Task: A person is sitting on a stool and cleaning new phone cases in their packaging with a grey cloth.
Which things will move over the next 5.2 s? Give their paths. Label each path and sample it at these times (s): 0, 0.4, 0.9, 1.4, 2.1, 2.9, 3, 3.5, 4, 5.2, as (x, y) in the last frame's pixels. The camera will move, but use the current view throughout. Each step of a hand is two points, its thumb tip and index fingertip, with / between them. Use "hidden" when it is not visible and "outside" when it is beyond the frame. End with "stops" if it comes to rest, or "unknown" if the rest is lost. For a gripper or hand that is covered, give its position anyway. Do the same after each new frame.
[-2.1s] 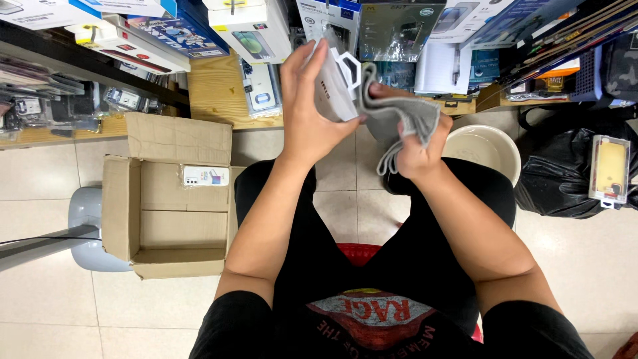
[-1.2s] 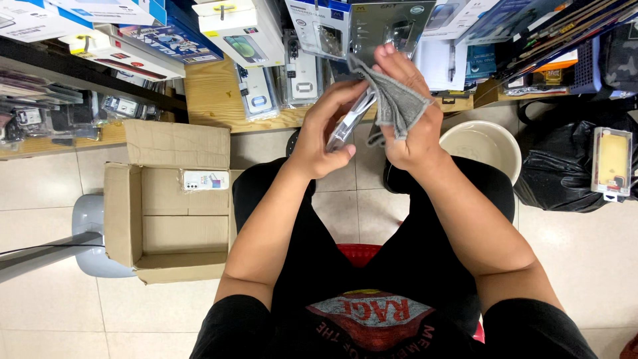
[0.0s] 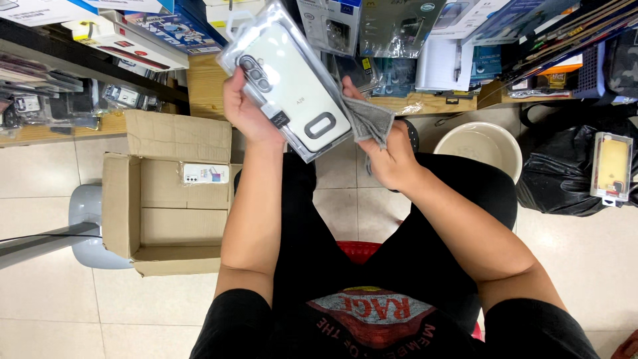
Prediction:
white phone case in clear packaging: (290, 86) (302, 89) (318, 99) (286, 77) (353, 120) (273, 88) (276, 94) (336, 122) (286, 86) (294, 81)
grey cloth: (367, 120) (388, 96) (370, 131) (375, 130) (374, 87) (353, 152) (368, 131) (336, 100) (322, 133) (323, 136)
left hand: (239, 75)/(251, 55) (260, 66)/(272, 51) (279, 66)/(295, 51) (226, 58)/(266, 18) (356, 99)/(348, 47) (214, 50)/(257, 48) (222, 57)/(272, 53) (303, 71)/(343, 57) (219, 57)/(276, 31) (235, 75)/(257, 56)
right hand: (354, 128)/(349, 91) (414, 91)/(418, 86) (369, 161)/(352, 113) (382, 145)/(360, 114) (365, 109)/(360, 69) (359, 154)/(332, 139) (397, 104)/(384, 118) (326, 149)/(321, 79) (321, 158)/(312, 128) (318, 172)/(308, 133)

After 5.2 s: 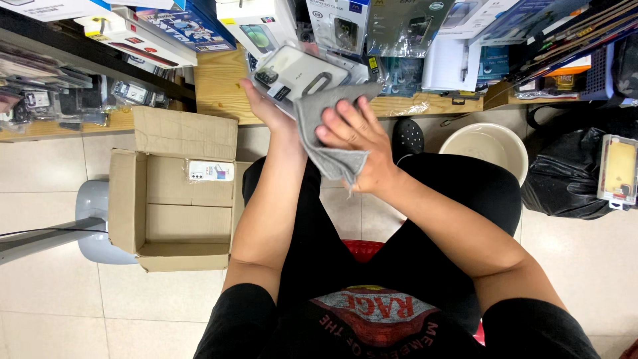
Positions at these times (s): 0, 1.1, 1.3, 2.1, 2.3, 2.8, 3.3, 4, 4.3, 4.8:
white phone case in clear packaging: (301, 80) (312, 71) (318, 77) (350, 101) (333, 85) (297, 70) (353, 119) (356, 118) (338, 91) (291, 72)
grey cloth: (331, 134) (334, 123) (363, 107) (351, 108) (335, 122) (353, 130) (368, 73) (381, 72) (339, 111) (322, 146)
left hand: (244, 73)/(265, 55) (286, 65)/(318, 31) (280, 64)/(328, 27) (312, 80)/(360, 68) (279, 67)/(353, 49) (242, 61)/(299, 28) (331, 100)/(353, 59) (335, 91)/(369, 71) (288, 69)/(343, 58) (233, 52)/(299, 20)
right hand: (325, 169)/(316, 130) (333, 148)/(323, 120) (352, 113)/(339, 93) (328, 144)/(320, 105) (316, 162)/(304, 131) (363, 137)/(338, 112) (346, 103)/(360, 57) (346, 113)/(362, 62) (316, 157)/(301, 123) (309, 194)/(291, 165)

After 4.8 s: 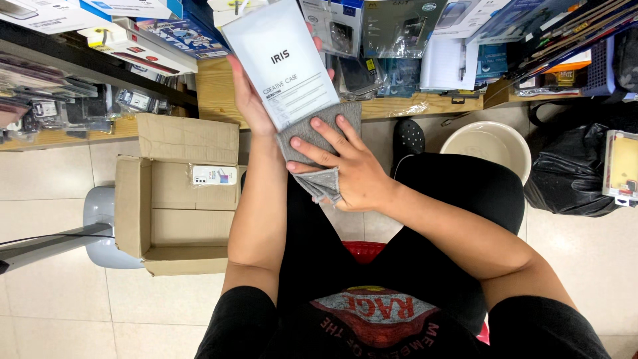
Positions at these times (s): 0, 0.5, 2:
white phone case in clear packaging: (287, 76) (280, 77) (389, 106)
grey cloth: (319, 148) (375, 109) (418, 81)
left hand: (230, 58)/(293, 24) (239, 64)/(272, 30) (391, 140)/(378, 69)
right hand: (307, 196)/(288, 167) (357, 125)/(353, 112) (422, 111)/(408, 48)

